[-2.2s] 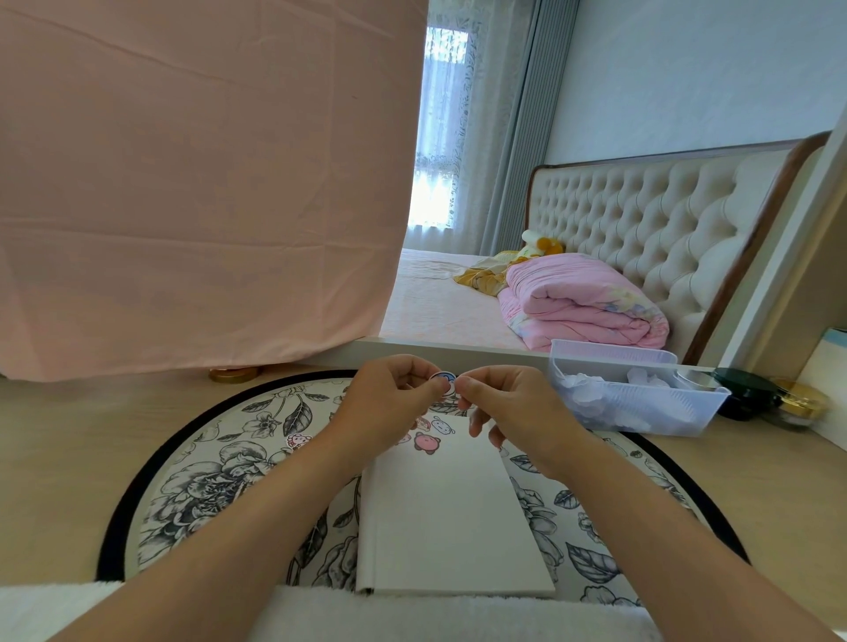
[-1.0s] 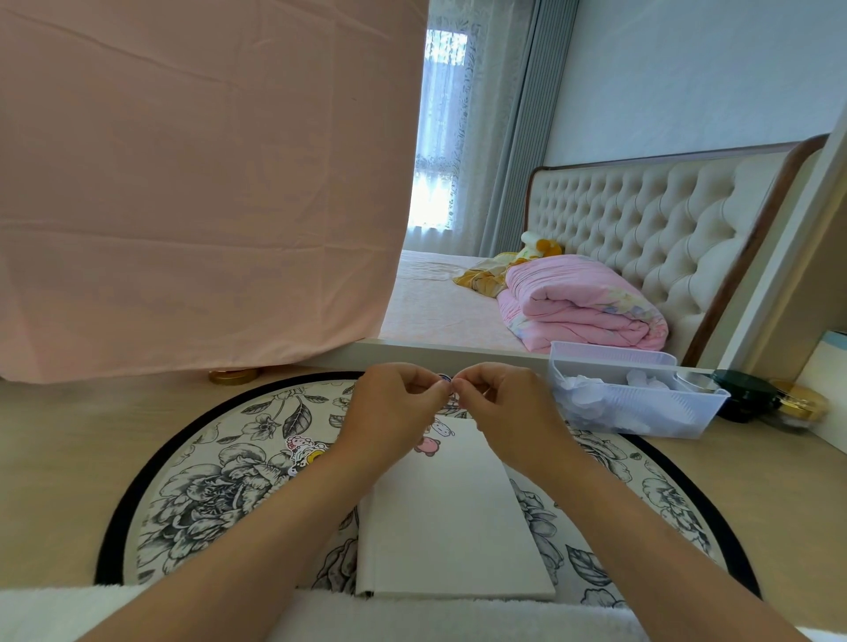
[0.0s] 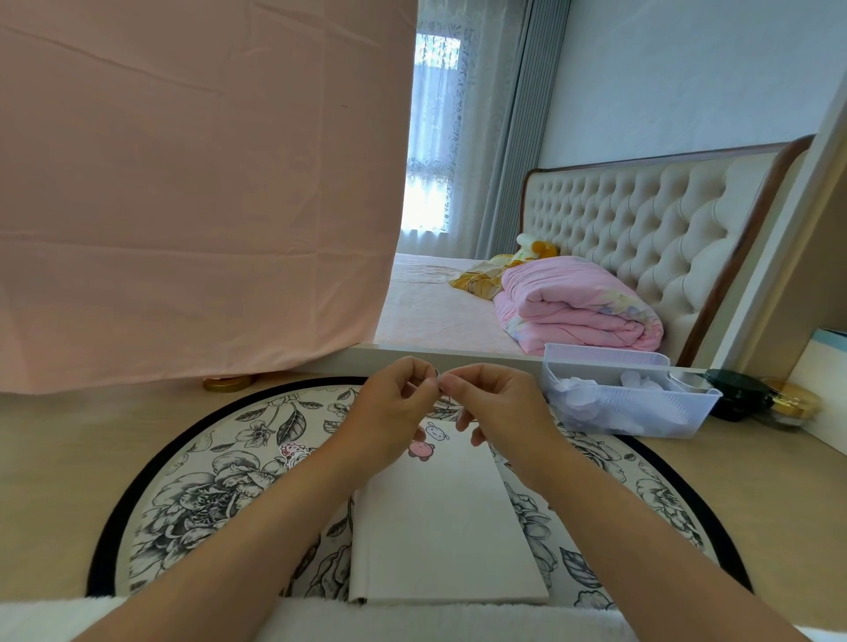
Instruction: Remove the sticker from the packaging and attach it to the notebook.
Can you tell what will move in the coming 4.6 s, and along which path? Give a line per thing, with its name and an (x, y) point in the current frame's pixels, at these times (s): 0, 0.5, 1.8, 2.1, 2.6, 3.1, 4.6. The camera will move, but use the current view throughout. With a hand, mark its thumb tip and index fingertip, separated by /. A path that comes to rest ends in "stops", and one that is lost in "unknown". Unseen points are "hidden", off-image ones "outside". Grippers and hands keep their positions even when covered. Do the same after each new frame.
round blue cartoon sticker: (438, 383) (460, 370) (451, 403) (452, 425) (443, 423) (443, 389) (448, 451)
left hand: (434, 378)/(439, 390) (464, 369)/(459, 376) (441, 404)/(430, 414) (448, 433)/(432, 432) (439, 412)/(432, 426) (435, 388)/(441, 396) (438, 456)/(435, 413)
right hand: (441, 378)/(438, 382) (460, 365)/(459, 377) (456, 392)/(454, 418) (456, 417)/(458, 438) (449, 404)/(453, 427) (456, 388)/(449, 396) (450, 443)/(465, 456)

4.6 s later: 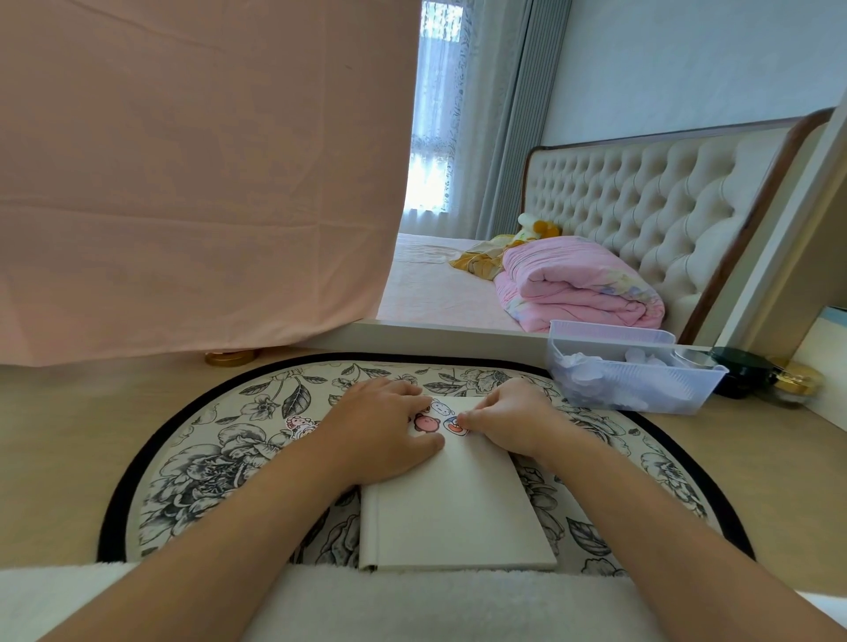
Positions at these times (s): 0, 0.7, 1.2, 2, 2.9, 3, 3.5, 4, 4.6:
yellow cartoon sticker: (315, 436) (315, 436) (315, 436) (315, 436) (315, 439) (315, 439) (315, 441) (335, 411) (335, 399)
left hand: (445, 429)/(441, 387) (440, 429)/(463, 425) (446, 432)/(453, 438) (468, 454)/(466, 432) (367, 393)/(382, 379) (325, 402)/(340, 386) (306, 439)/(316, 410) (308, 434)/(324, 411) (319, 398)/(325, 396)
right hand: (456, 417)/(471, 430) (462, 432)/(451, 410) (476, 447)/(457, 421) (475, 453)/(468, 435) (423, 424)/(407, 398) (385, 424)/(367, 405) (305, 436)/(310, 419) (335, 411)/(330, 394) (350, 393)/(345, 401)

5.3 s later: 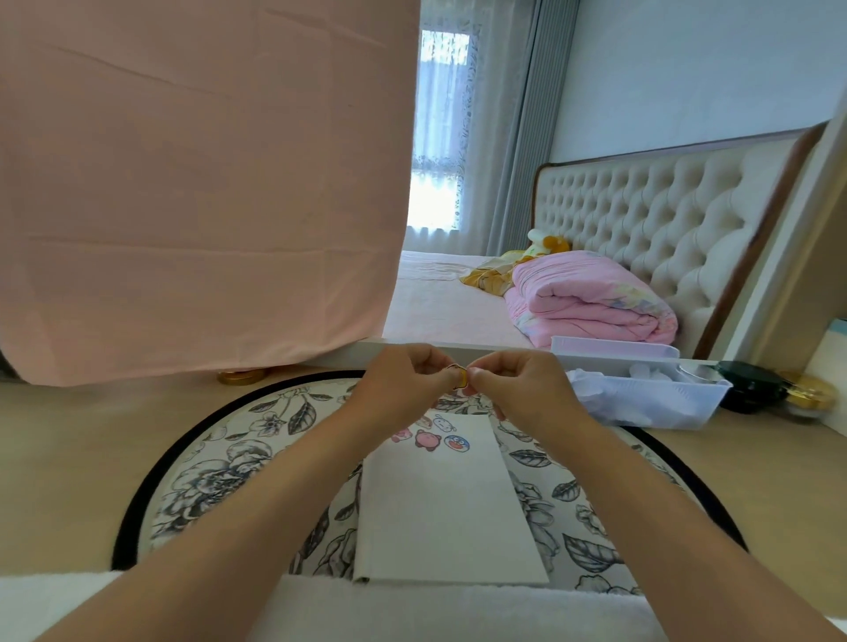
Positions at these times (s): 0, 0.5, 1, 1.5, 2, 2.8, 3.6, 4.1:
yellow cartoon sticker: (462, 377) (457, 390) (453, 397) (451, 397) (451, 401) (445, 386) stops
left hand: (462, 371)/(459, 374) (452, 391)/(456, 398) (454, 386)/(454, 391) (451, 383)/(452, 389) (452, 391)/(452, 400) (447, 386)/(449, 394) (451, 376)/(451, 382) (443, 379)/(447, 391)
right hand: (471, 373)/(466, 379) (451, 391)/(461, 402) (452, 386)/(445, 398) (458, 382)/(450, 394) (459, 389)/(448, 403) (451, 384)/(444, 393) stops

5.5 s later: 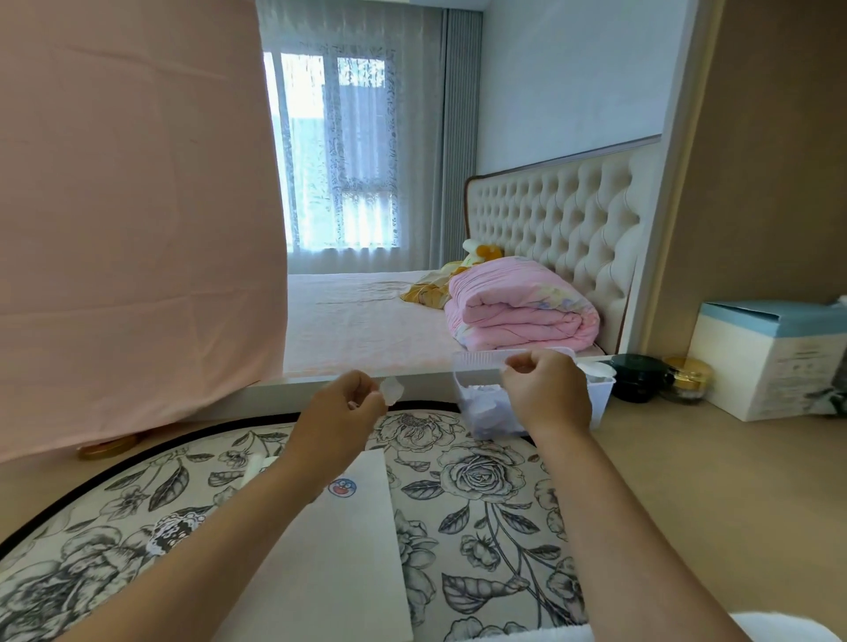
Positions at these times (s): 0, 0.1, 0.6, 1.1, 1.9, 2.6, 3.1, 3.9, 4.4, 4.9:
yellow cartoon sticker: (390, 390) (382, 396) (321, 426) (327, 440) (316, 420) (354, 444) (348, 466) (340, 464) (345, 471) (337, 467)
left hand: (378, 397)/(380, 406) (368, 403)/(370, 415) (324, 423)/(321, 436) (330, 444)/(325, 452) (323, 403)/(326, 419) (334, 469)/(338, 437) (338, 470)/(341, 440) (335, 474)/(363, 463) (336, 484)/(361, 455) (333, 488)/(358, 479)
right hand: (509, 365)/(506, 361) (508, 371)/(506, 362) (332, 403)/(338, 440) (350, 434)/(345, 456) (344, 405)/(348, 427) (373, 433)/(375, 452) (358, 452)/(378, 473) (352, 462)/(371, 465) (356, 480)/(361, 465) (360, 484)/(360, 452)

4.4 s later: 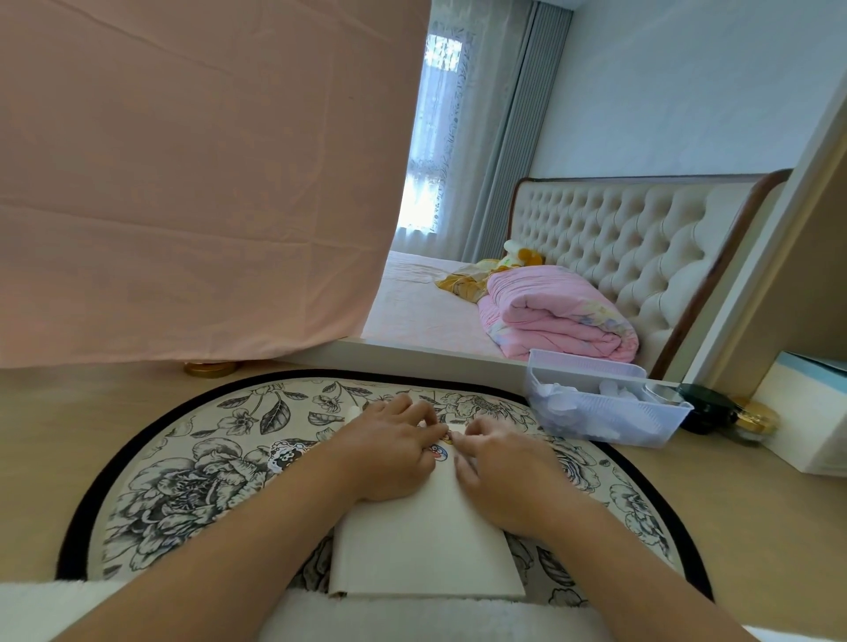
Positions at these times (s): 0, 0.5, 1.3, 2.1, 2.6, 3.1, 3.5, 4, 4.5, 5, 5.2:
black-and-white patterned sticker: (286, 454) (286, 454) (286, 454) (289, 458) (291, 460) (295, 453) (318, 424) (311, 417) (313, 408) (367, 406) (414, 392)
left hand: (433, 446)/(447, 425) (438, 449)/(444, 446) (443, 447)/(446, 441) (349, 413)/(366, 398) (281, 438)/(301, 429) (298, 451)/(294, 444) (292, 445)/(292, 445) (306, 418)/(312, 407) (310, 419)/(310, 412) (360, 392)/(362, 394) (407, 380)/(411, 382)
right hand: (453, 447)/(448, 434) (453, 451)/(446, 422) (453, 457)/(441, 426) (430, 450)/(411, 429) (295, 438)/(299, 428) (300, 445)/(313, 443) (322, 422)/(316, 437) (321, 409)/(316, 394) (330, 398)/(322, 415) (379, 392)/(372, 407) (426, 381)/(419, 392)

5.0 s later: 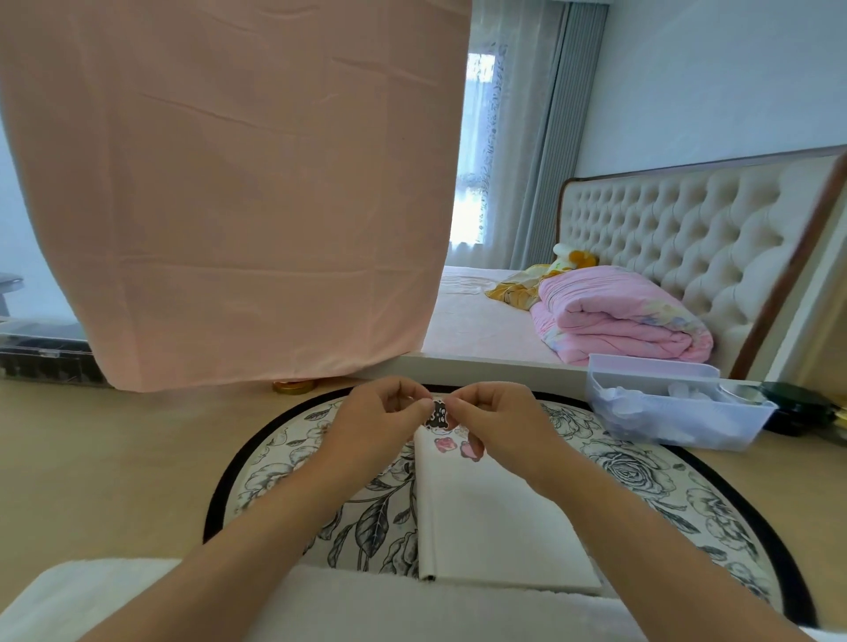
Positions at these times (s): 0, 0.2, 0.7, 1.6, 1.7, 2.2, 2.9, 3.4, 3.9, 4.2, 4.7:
black-and-white patterned sticker: (438, 413) (478, 399) (508, 402) (503, 401) (499, 401) (496, 400) (493, 402) (490, 401) (499, 390) stops
left hand: (430, 401)/(433, 402) (472, 388)/(476, 390) (505, 392)/(507, 397) (502, 387)/(499, 391) (498, 387)/(497, 393) (490, 389)/(493, 397) (492, 392)/(492, 399) (490, 389)/(488, 397) (498, 382)/(499, 388) (496, 383)/(498, 389) (489, 383)/(495, 396)
right hand: (448, 400)/(443, 414) (489, 388)/(484, 399) (514, 393)/(507, 393) (505, 385)/(500, 394) (502, 385)/(498, 394) (500, 390)/(497, 400) (499, 387)/(494, 396) (499, 391)/(487, 405) (504, 377)/(496, 390) (499, 379)/(493, 393) (501, 382)/(490, 394)

